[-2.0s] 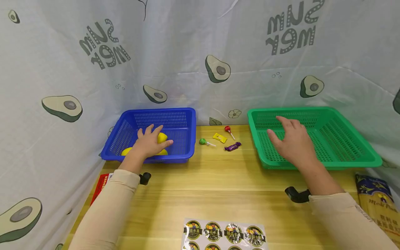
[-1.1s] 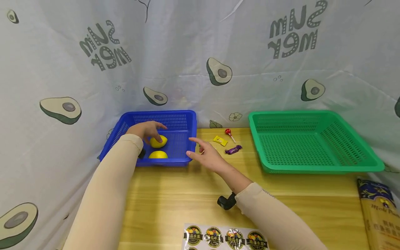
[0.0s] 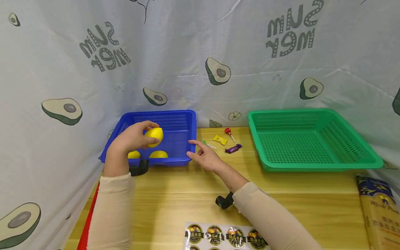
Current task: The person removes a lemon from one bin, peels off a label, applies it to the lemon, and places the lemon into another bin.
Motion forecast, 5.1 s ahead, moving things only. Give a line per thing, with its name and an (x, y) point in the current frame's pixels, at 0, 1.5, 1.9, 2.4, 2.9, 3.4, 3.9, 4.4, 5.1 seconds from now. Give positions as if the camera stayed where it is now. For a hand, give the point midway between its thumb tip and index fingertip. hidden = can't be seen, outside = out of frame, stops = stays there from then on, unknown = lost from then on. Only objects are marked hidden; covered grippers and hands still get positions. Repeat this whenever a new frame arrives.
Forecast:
yellow lemon: (154, 137) (226, 190) (233, 183) stops
round black and gold label: (257, 239) (257, 239) (247, 226) (242, 217) (244, 216) (238, 212) (232, 205) (229, 186) (227, 180)
white sheet of round labels: (225, 243) (228, 246) (221, 237) (218, 229) stops
left hand: (165, 136) (233, 190) (235, 206) (233, 226) (232, 226) (237, 213) (234, 206) (230, 189) (229, 183)
right hand: (195, 147) (267, 238) (257, 227) (250, 217) (251, 212) (247, 209) (246, 207) (242, 185) (240, 177)

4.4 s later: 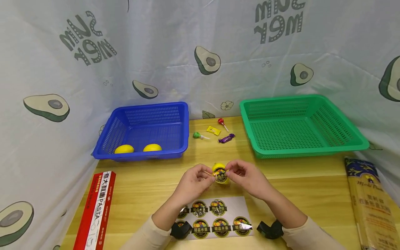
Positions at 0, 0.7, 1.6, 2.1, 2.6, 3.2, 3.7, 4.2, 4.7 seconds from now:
yellow lemon: (220, 172) (220, 172) (220, 175) (216, 164) (226, 168) (224, 168) (215, 169) (214, 172) (219, 171)
round black and gold label: (221, 176) (220, 170) (219, 172) (216, 163) (228, 169) (225, 172) (216, 173) (215, 178) (219, 175)
left hand: (222, 179) (222, 173) (220, 173) (219, 162) (227, 168) (226, 168) (225, 168) (222, 171) (225, 173)
right hand: (233, 173) (232, 166) (231, 167) (230, 160) (227, 165) (233, 159) (220, 171) (219, 175) (224, 168)

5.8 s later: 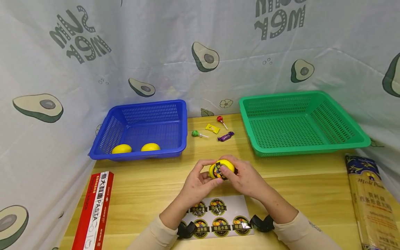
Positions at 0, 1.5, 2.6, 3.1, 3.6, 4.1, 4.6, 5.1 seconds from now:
yellow lemon: (222, 169) (212, 169) (249, 136) (269, 135) (269, 143) (260, 133) stops
round black and gold label: (219, 170) (211, 170) (252, 136) (273, 135) (269, 134) (264, 132) (259, 130) (259, 130)
left hand: (227, 172) (224, 171) (259, 136) (280, 135) (281, 136) (252, 154) (175, 139) (161, 145)
right hand: (226, 167) (312, 157) (329, 146) (329, 146) (329, 146) (300, 149) (213, 157) (187, 141)

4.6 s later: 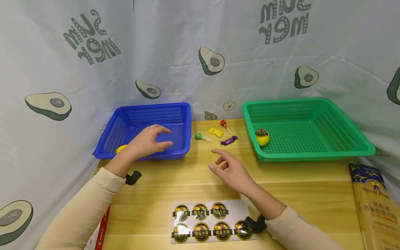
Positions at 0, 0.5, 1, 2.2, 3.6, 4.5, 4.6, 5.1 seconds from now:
yellow lemon: (154, 149) (154, 149) (154, 147) (186, 184) (216, 174) stops
round black and gold label: (219, 210) (219, 210) (219, 210) (219, 210) (220, 207) (219, 197) (219, 194) (216, 192)
left hand: (179, 141) (164, 146) (163, 148) (199, 185) (216, 199) (216, 210) (216, 209) (218, 191)
right hand: (217, 159) (191, 143) (190, 142) (218, 158) (229, 206) (229, 197) (230, 194) (228, 191)

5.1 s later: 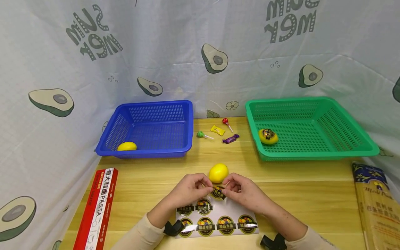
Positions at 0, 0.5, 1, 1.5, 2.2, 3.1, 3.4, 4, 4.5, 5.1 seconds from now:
yellow lemon: (218, 174) (218, 174) (218, 174) (218, 174) (218, 176) (226, 169) (225, 171) (220, 172) (221, 175) (226, 166)
round black and gold label: (218, 192) (217, 180) (221, 167) (221, 168) (221, 170) (226, 172) (226, 171) (221, 176) (221, 176) (225, 166)
left hand: (220, 192) (219, 179) (223, 165) (225, 164) (226, 168) (229, 168) (229, 168) (230, 167) (225, 164) (226, 169)
right hand: (230, 192) (231, 181) (234, 168) (235, 168) (235, 172) (231, 165) (237, 167) (232, 166) (232, 168) (232, 164)

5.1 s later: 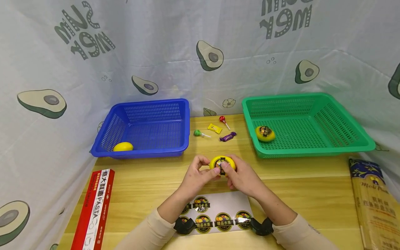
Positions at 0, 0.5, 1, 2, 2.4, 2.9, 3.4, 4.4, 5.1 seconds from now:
yellow lemon: (223, 165) (226, 169) (225, 169) (222, 169) (221, 169) (225, 165) (268, 134) (275, 144) (274, 146)
round black and gold label: (222, 165) (224, 170) (223, 169) (220, 170) (219, 170) (224, 165) (269, 133) (278, 144) (274, 146)
left hand: (223, 168) (229, 170) (225, 167) (230, 172) (229, 172) (234, 167) (277, 134) (284, 138) (182, 136)
right hand: (229, 163) (233, 164) (235, 162) (264, 161) (310, 150) (323, 144) (323, 146) (321, 144) (237, 150)

